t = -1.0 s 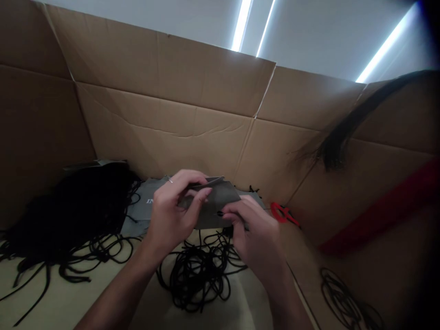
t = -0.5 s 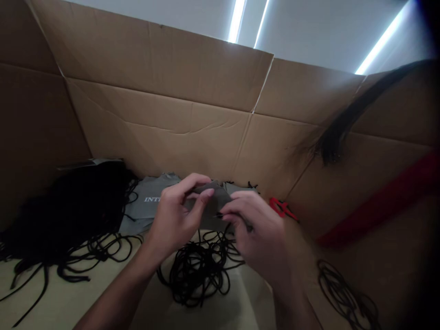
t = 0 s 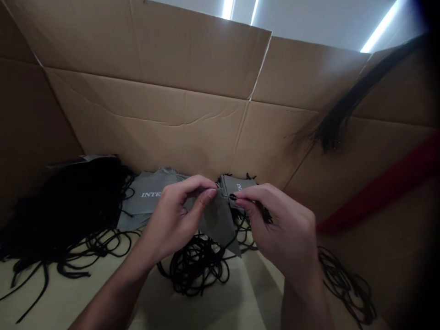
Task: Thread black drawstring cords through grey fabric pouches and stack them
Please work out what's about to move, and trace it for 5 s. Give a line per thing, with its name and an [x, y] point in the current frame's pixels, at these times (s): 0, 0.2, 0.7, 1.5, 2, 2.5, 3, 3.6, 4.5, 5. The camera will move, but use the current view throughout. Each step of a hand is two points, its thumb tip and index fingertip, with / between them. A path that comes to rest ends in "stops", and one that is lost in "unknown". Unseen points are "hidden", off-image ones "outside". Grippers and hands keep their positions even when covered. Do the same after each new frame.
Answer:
grey INTEX fabric pouch: [219, 222] [214, 231] [215, 221] stops

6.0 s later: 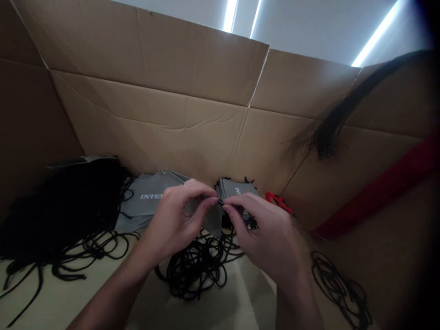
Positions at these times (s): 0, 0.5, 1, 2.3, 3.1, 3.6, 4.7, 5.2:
grey INTEX fabric pouch: [212, 221] [200, 248] [194, 237] [194, 232] [199, 231] [237, 236] [227, 237] [222, 231]
thin metal threading tool: [221, 202] [212, 205] [214, 203] [214, 207] [234, 191] [248, 181] [228, 198] [229, 199]
left hand: [217, 199]/[219, 205] [212, 198]/[207, 210] [204, 196]/[200, 207] [205, 197]/[205, 210] [217, 203]/[206, 220] [240, 243]/[206, 245] [220, 205]/[222, 217] [216, 204]/[222, 213]
right hand: [229, 205]/[223, 208] [222, 214]/[212, 210] [231, 207]/[224, 207] [235, 211]/[221, 215] [228, 208]/[221, 210] [243, 188]/[245, 184] [232, 198]/[232, 194] [235, 195]/[235, 200]

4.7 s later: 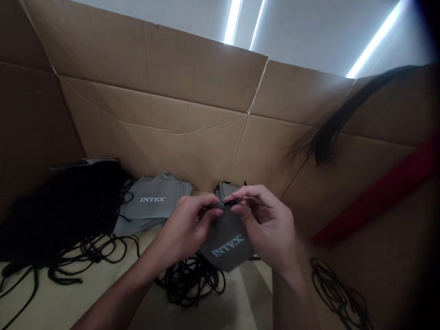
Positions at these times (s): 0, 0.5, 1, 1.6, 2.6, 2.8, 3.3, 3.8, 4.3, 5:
grey INTEX fabric pouch: [227, 240] [221, 235] [222, 238] [219, 289] [189, 163] [199, 183] [228, 273] [238, 252] [231, 257] [231, 264]
black drawstring cord: hidden hidden hidden hidden [171, 208] [167, 217] hidden hidden hidden hidden
thin metal threading tool: [228, 202] [228, 203] [232, 202] [240, 218] [98, 135] [119, 137] [230, 212] [229, 203] [234, 218] [230, 212]
left hand: [220, 209]/[222, 221] [216, 208]/[221, 216] [219, 208]/[222, 219] [228, 228]/[235, 191] [125, 156]/[146, 169] [138, 153]/[146, 176] [220, 218]/[214, 236] [222, 209]/[217, 228] [227, 215]/[223, 232] [226, 215]/[226, 230]
right hand: [232, 202]/[232, 198] [235, 199]/[235, 203] [230, 204]/[236, 197] [223, 208]/[226, 210] [182, 254]/[184, 251] unknown

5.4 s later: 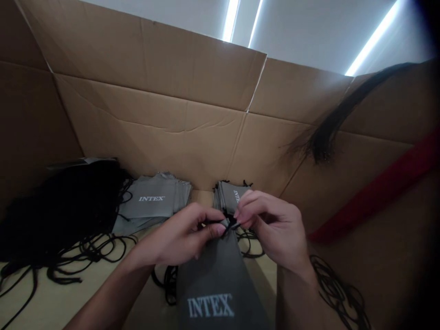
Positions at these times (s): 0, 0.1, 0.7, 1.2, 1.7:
grey INTEX fabric pouch: [217, 289] [210, 284] [235, 270] [244, 279] [232, 270]
thin metal threading tool: [230, 225] [230, 221] [225, 193] [230, 200] [232, 202]
left hand: [227, 225]/[224, 240] [226, 222]/[220, 238] [221, 201]/[211, 220] [236, 211]/[222, 228] [222, 209]/[235, 193]
right hand: [239, 208]/[240, 224] [239, 208]/[237, 218] [258, 197]/[258, 197] [248, 201]/[248, 199] [241, 196]/[242, 192]

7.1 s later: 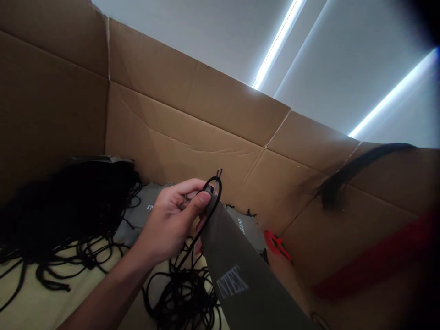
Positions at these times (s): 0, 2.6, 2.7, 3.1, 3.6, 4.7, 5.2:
grey INTEX fabric pouch: [241, 275] hidden hidden [175, 184] [219, 195] [217, 238] [211, 243]
black drawstring cord: [203, 225] hidden hidden [118, 190] [197, 211] [212, 223] [239, 233]
thin metal threading tool: [219, 176] hidden hidden hidden [201, 200] [208, 194] [215, 208]

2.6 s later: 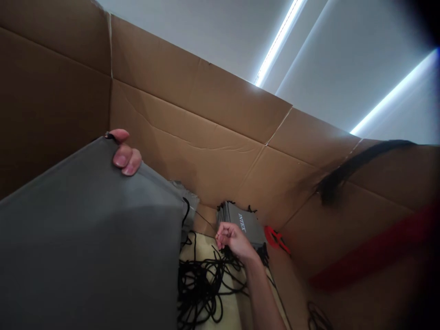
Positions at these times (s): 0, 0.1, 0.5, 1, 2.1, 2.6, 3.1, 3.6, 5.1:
grey INTEX fabric pouch: hidden hidden [180, 180] [222, 190] [221, 230] [215, 235] [215, 245] [232, 273] [235, 254]
black drawstring cord: hidden hidden [128, 186] [202, 205] [216, 217] [241, 226] [254, 242] [251, 225] [251, 222]
thin metal threading tool: hidden hidden hidden [206, 195] [212, 189] [218, 203] [224, 217] [244, 230] hidden
right hand: [213, 230]/[216, 237] [217, 229]/[220, 237] [243, 230]/[249, 234] [255, 227]/[259, 235] [232, 224]/[225, 216] [266, 241]/[250, 247] [289, 230]/[285, 215] [254, 228]/[249, 221] [245, 224]/[244, 216]

